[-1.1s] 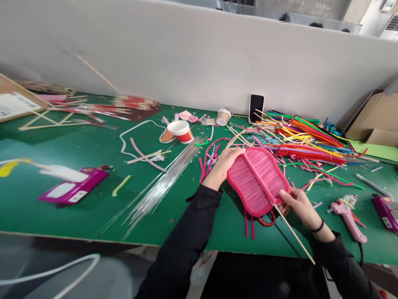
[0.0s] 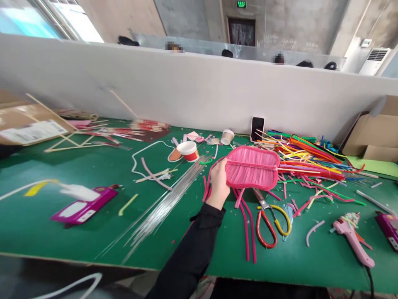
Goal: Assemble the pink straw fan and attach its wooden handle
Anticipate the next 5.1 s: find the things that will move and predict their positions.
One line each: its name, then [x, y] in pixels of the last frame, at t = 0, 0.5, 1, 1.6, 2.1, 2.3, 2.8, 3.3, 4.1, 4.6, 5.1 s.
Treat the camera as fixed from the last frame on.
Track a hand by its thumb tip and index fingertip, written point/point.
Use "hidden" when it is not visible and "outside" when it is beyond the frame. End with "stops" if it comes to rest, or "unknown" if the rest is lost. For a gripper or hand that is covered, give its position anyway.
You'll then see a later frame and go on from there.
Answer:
pink fan with wooden handle: [252, 167] [258, 189] [257, 193] [258, 193] [263, 146] [255, 155] [247, 158] [245, 156] [254, 163] stops
red and yellow scissors: [270, 215] [270, 215] [270, 215] [270, 215] [270, 215] [270, 215] [263, 213] [286, 218] [275, 202] [273, 197] [276, 197]
left hand: [228, 158]/[227, 163] [243, 161]/[243, 165] [244, 162]/[245, 164] [247, 166]/[248, 165] [259, 184]/[257, 166] [260, 172]/[261, 170] [240, 160]/[241, 158] [234, 161]/[241, 155] [242, 165]/[246, 159] stops

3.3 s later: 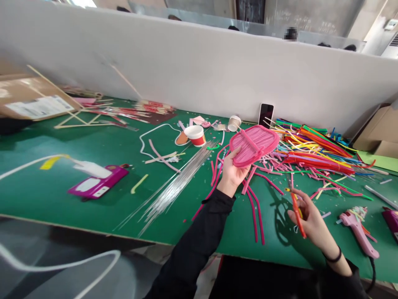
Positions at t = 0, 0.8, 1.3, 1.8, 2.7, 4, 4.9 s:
pink fan with wooden handle: [254, 145] [262, 151] [263, 153] [261, 152] [255, 147] [255, 152] [250, 148]
red and yellow scissors: [296, 208] [288, 192] [286, 187] [288, 188] [294, 185] [294, 177] [305, 183]
left hand: [242, 148]/[249, 142] [251, 153]/[255, 148] [253, 154]/[255, 148] [253, 154]/[253, 149] [248, 151]/[247, 149] [251, 156]/[250, 155] [248, 153]/[247, 152]
right hand: [288, 208]/[291, 193] [278, 200]/[292, 185] [280, 193]/[288, 181] [279, 189]/[294, 184] [279, 199]/[297, 175] [290, 181]/[294, 170] [297, 185]/[302, 185]

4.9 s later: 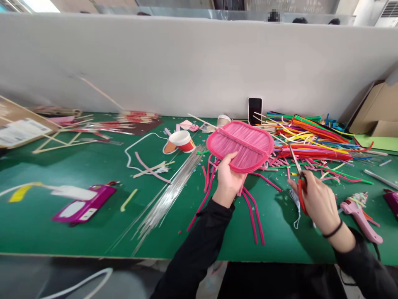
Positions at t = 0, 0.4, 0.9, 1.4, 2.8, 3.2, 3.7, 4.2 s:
pink fan with wooden handle: [240, 146] [245, 143] [254, 148] [256, 149] [263, 170] [266, 170] [269, 156] [275, 158]
red and yellow scissors: [300, 177] [292, 200] [311, 220] stops
left hand: [238, 152]/[237, 151] [239, 155]/[235, 150] [247, 158]/[247, 155] unknown
right hand: [294, 180]/[299, 178] [285, 186]/[283, 184] [277, 177]/[276, 184] [286, 172]/[276, 178] [272, 191]/[273, 188] [270, 186]/[272, 187] [294, 175]/[283, 168] [308, 160]/[302, 158]

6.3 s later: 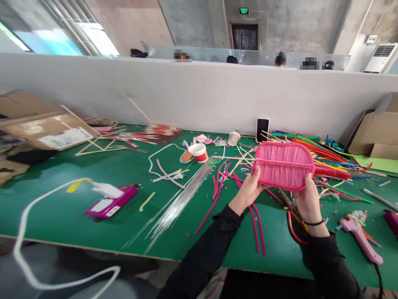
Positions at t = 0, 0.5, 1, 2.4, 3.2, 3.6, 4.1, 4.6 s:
pink fan with wooden handle: [284, 165] [284, 161] [263, 151] [257, 165] stops
bundle of red, yellow, orange and purple pipe cleaners: [330, 170] [330, 170] [330, 170] [305, 164] [310, 160] [310, 159] [330, 150] [321, 154]
single pink pipe cleaner: hidden hidden hidden hidden hidden hidden [241, 169] [270, 203]
left hand: [261, 167]/[268, 169] [253, 170]/[267, 170] [265, 170]/[264, 163] [257, 172]/[241, 156] [283, 159]/[282, 160] [285, 164]/[283, 164] [227, 171]/[223, 175] [229, 190]/[227, 191]
right hand: [308, 171]/[302, 169] [294, 135]/[294, 138] [278, 177]/[277, 176] [303, 171]/[302, 164] [300, 169]/[298, 162] [301, 165]/[297, 161] [323, 153]/[317, 150] unknown

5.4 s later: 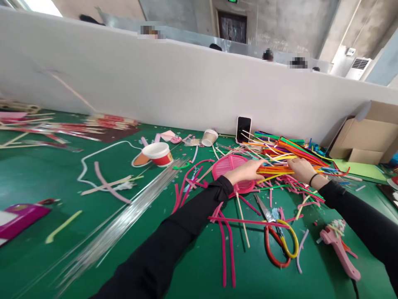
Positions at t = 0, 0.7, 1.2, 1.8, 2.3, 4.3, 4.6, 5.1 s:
bundle of red, yellow, orange and purple pipe cleaners: [291, 169] [285, 166] [283, 165] [284, 165] [280, 167] [285, 168] [285, 168] [276, 170]
pair of pink pipe cleaners: hidden hidden hidden hidden hidden hidden [273, 211] [245, 223]
left hand: [264, 179]/[268, 163] [270, 161]/[264, 170] [268, 168]/[269, 162] [264, 165]/[265, 162] [264, 164]/[266, 164] [237, 174]/[238, 177] [230, 171]/[232, 174] [208, 161]/[213, 162]
right hand: [288, 172]/[288, 167] [277, 173]/[275, 171] [277, 170]/[276, 170] [300, 136]/[299, 137] [284, 162]/[283, 162] unknown

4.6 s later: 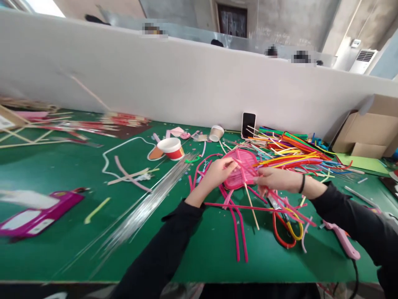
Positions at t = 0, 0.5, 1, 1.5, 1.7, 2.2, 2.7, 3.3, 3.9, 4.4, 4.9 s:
bundle of red, yellow, orange and purple pipe cleaners: [289, 159] [281, 162] [283, 154] [258, 116] [282, 129] [281, 156] [275, 159] [304, 114] [288, 157] stops
pair of pink pipe cleaners: [279, 198] [254, 209] [254, 209] [254, 209] [254, 209] [254, 209] [254, 209] [254, 209] [254, 209] [254, 209] hidden
bunch of multicolored pipe cleaners and wooden sticks: [291, 144] [291, 144] [291, 144] [291, 144] [291, 144] [291, 144] [291, 144] [291, 144] [283, 140] [280, 138] [298, 138]
left hand: [238, 162]/[240, 166] [218, 153]/[222, 154] [246, 167]/[246, 165] [269, 133]/[267, 129] [265, 137]/[269, 133] [266, 147]/[278, 140] [267, 148]/[278, 145] [253, 137]/[253, 120] [265, 133]/[267, 130] [256, 139]/[262, 133] [265, 143]/[264, 135]
right hand: [253, 180]/[258, 189] [278, 158]/[271, 156] [287, 160]/[285, 156] [266, 138]/[266, 130] [271, 142]/[270, 138] [278, 147]/[278, 138] [278, 146]/[280, 143] [296, 129]/[292, 121] [284, 151]/[283, 146] [277, 147]/[276, 139] [293, 143]/[293, 136]

